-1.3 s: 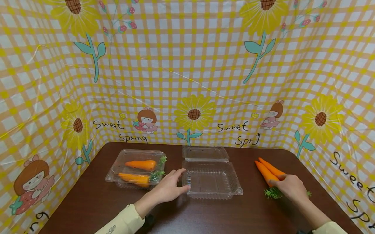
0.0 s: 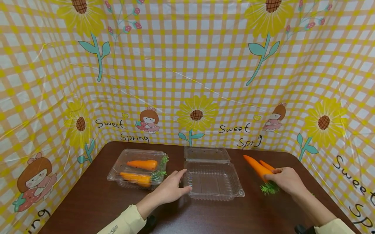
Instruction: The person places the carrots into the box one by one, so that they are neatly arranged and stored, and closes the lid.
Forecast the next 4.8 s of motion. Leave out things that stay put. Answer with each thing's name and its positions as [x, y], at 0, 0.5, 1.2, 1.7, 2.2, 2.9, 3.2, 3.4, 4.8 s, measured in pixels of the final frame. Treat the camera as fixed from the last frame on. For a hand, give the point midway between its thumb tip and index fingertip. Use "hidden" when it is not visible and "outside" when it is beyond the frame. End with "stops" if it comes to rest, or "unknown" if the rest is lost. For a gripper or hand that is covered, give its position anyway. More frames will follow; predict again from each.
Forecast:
orange carrot with green leaves: [260, 170] [246, 163] [220, 164] [209, 171] stops
right hand: [275, 173] [260, 166] [237, 166] [226, 170] [226, 172] [238, 167] [256, 164] [266, 163] unknown

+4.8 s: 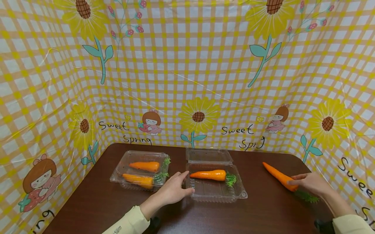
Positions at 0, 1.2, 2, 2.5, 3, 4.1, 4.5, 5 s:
orange carrot with green leaves: hidden [278, 175] [264, 167] [253, 164] [238, 167] [211, 182] [210, 185] [211, 186]

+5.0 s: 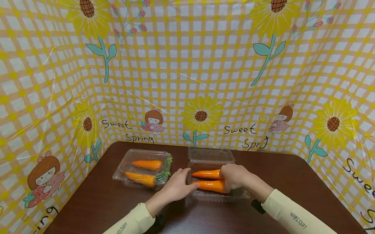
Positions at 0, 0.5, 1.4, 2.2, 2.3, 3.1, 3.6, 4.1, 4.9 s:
left hand: [205, 174] [204, 162] [202, 160] [202, 154] [202, 152] [202, 144] [203, 151] [202, 164] [201, 178]
right hand: [233, 186] [232, 166] [241, 162] [243, 156] [244, 156] [248, 151] [251, 158] [254, 166] [254, 179]

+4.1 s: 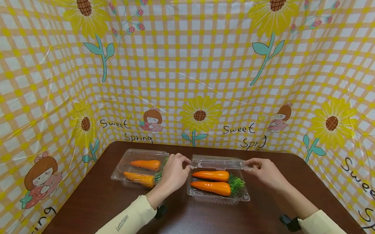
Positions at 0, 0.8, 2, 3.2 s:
left hand: [201, 164] [200, 178] [202, 190] [202, 187]
right hand: [253, 166] [253, 178] [255, 196] [252, 191]

